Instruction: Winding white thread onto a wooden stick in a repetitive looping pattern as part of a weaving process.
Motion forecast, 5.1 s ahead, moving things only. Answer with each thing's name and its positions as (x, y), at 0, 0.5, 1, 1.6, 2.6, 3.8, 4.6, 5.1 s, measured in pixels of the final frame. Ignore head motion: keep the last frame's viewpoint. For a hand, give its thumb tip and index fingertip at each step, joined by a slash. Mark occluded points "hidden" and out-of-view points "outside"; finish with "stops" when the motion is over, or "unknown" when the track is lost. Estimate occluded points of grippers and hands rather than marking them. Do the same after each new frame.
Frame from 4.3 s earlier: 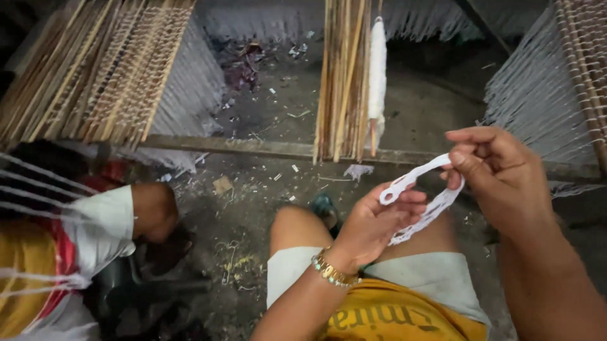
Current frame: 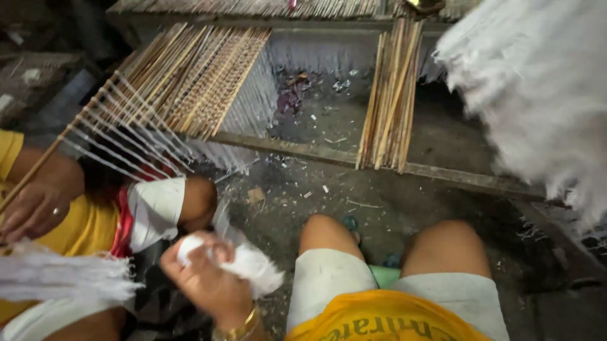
small bundle of white threads: (232, 258) (236, 267) (278, 270) (291, 263) (350, 224) (439, 253) (449, 260) (434, 242)
long thin wooden stick: hidden hidden hidden (427, 96) (514, 271) (459, 254) (415, 232) (427, 218)
left hand: (195, 243)/(184, 249) (195, 257)/(186, 256) (267, 255)/(252, 250) (286, 241)/(275, 236) (332, 188)/(346, 189) (422, 242)/(425, 238) (335, 214)/(357, 214) (422, 238)/(414, 235)

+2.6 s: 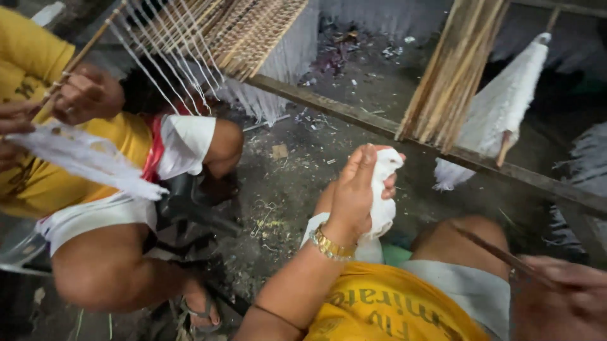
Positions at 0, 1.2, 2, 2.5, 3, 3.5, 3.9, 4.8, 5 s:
small bundle of white threads: (382, 189) (471, 238) (475, 249) (470, 226) (480, 238) (474, 247) (483, 242) (494, 250) (492, 250)
long thin wooden stick: (541, 277) (492, 245) (449, 212) (469, 200) (472, 211) (469, 215) (459, 209) (472, 204) (470, 203)
left hand: (373, 148)/(387, 153) (457, 223)/(461, 219) (371, 175)/(394, 180) (457, 219)/(448, 215) (453, 216)/(452, 198) (448, 219)/(461, 224) (457, 225)/(464, 227) (463, 219)/(471, 223) (467, 223)/(472, 221)
right hand: (533, 266)/(540, 269) (491, 251)/(501, 247) (520, 263)/(526, 245) (524, 214)/(517, 204) (521, 222)/(527, 204) (482, 225)/(488, 211) (472, 227)/(489, 220) (491, 224)/(510, 223) (498, 226)/(510, 224)

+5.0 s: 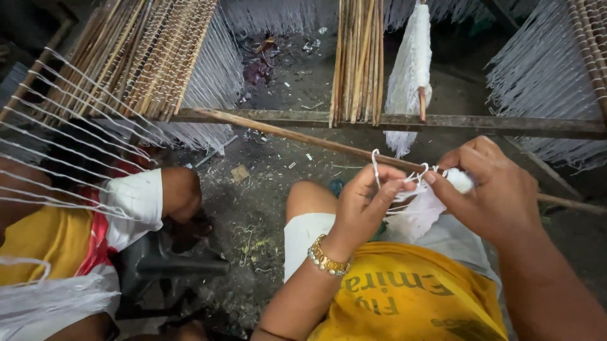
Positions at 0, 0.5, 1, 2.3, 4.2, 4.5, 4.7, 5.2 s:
small bundle of white threads: (432, 199) (432, 209) (443, 206) (487, 176) hidden (480, 160) (450, 172) (426, 195)
long thin wooden stick: (403, 164) (383, 177) (398, 175) (445, 115) hidden (441, 119) (428, 144) (403, 159)
left hand: (400, 184)/(406, 180) (397, 194)/(397, 179) (408, 197)/(415, 195) (365, 221)/(365, 229) (312, 166)/(325, 175) (415, 166)/(417, 156) (419, 159)/(432, 157) (401, 170)/(411, 170)
right hand: (431, 176)/(441, 170) (418, 192)/(426, 187) (439, 184)/(442, 182) (515, 135)/(539, 120) unknown

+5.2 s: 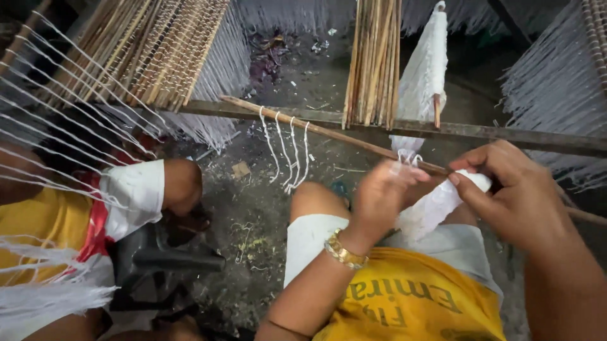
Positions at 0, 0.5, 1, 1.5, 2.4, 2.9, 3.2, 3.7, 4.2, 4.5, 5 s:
small bundle of white threads: (438, 202) (442, 199) (443, 199) (457, 201) (461, 203) (442, 202) (468, 190) (496, 174) (445, 205) (453, 205) (445, 205)
long thin wooden stick: (417, 164) (412, 166) (417, 164) (430, 169) (422, 163) (424, 157) (441, 144) (470, 93) (416, 155) (394, 158) (380, 150)
left hand: (416, 175)/(426, 176) (431, 183)/(432, 177) (435, 194)/(438, 188) (402, 180)/(406, 179) (395, 169)/(405, 184) (341, 145)/(347, 151) (346, 137)/(355, 153) (347, 187)/(356, 189) (409, 158)/(418, 151) (443, 195)/(451, 191) (404, 169)/(413, 179)
right hand: (458, 179)/(458, 169) (455, 173)/(451, 171) (456, 179)/(452, 168) (467, 186)/(466, 172) (470, 183)/(466, 170) (465, 176)/(463, 162) (487, 159)/(488, 151) (497, 153)/(501, 139) (491, 179)/(479, 162) (467, 187)/(473, 178) (477, 185)/(470, 177)

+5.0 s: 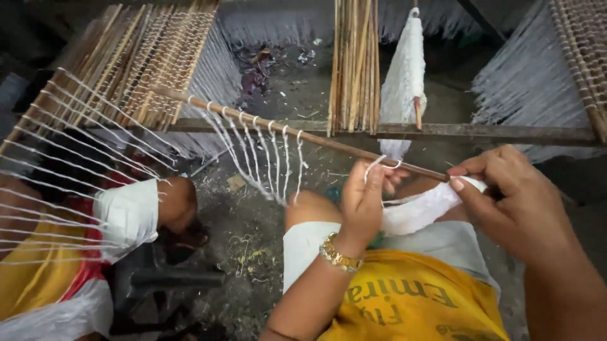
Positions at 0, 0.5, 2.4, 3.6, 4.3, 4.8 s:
small bundle of white threads: (432, 204) (442, 205) (479, 176) (447, 208) stops
long thin wooden stick: (365, 154) (360, 154) (422, 111) (340, 148) stops
left hand: (389, 171)/(399, 180) (440, 198)/(432, 199) (384, 179)/(384, 173) (435, 193)/(444, 193) (389, 173)/(399, 177) (445, 197)/(448, 203)
right hand: (460, 183)/(454, 175) (456, 183)/(452, 174) (513, 137)/(501, 124) (459, 186)/(470, 187) (459, 187)/(473, 192) (466, 189)/(455, 179)

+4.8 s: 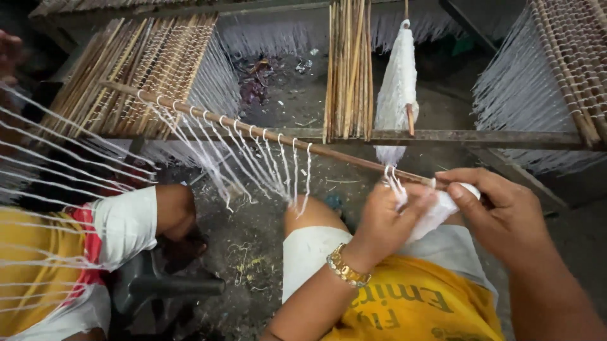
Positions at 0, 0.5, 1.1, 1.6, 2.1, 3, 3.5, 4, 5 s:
small bundle of white threads: (438, 208) (430, 209) (441, 209) (458, 190) (470, 177) (442, 207) (439, 208) (445, 209) (437, 206)
long thin wooden stick: (332, 153) (334, 148) (331, 145) (371, 137) (388, 106) (319, 157) (315, 150) (314, 150) (314, 138)
left hand: (431, 196)/(436, 202) (395, 185)/(395, 181) (375, 170)/(381, 191) (344, 151)/(353, 166) (374, 202)/(381, 202) (409, 189)/(416, 184) (408, 184)/(416, 187) (435, 193)/(447, 192) (415, 183)/(419, 183)
right hand: (452, 188)/(442, 179) (458, 186)/(456, 181) (457, 187)/(460, 184) (482, 165)/(488, 162) (514, 132)/(504, 126) (452, 184)/(462, 183) (456, 183)/(464, 181) (456, 186)/(461, 184) (464, 181)/(461, 172)

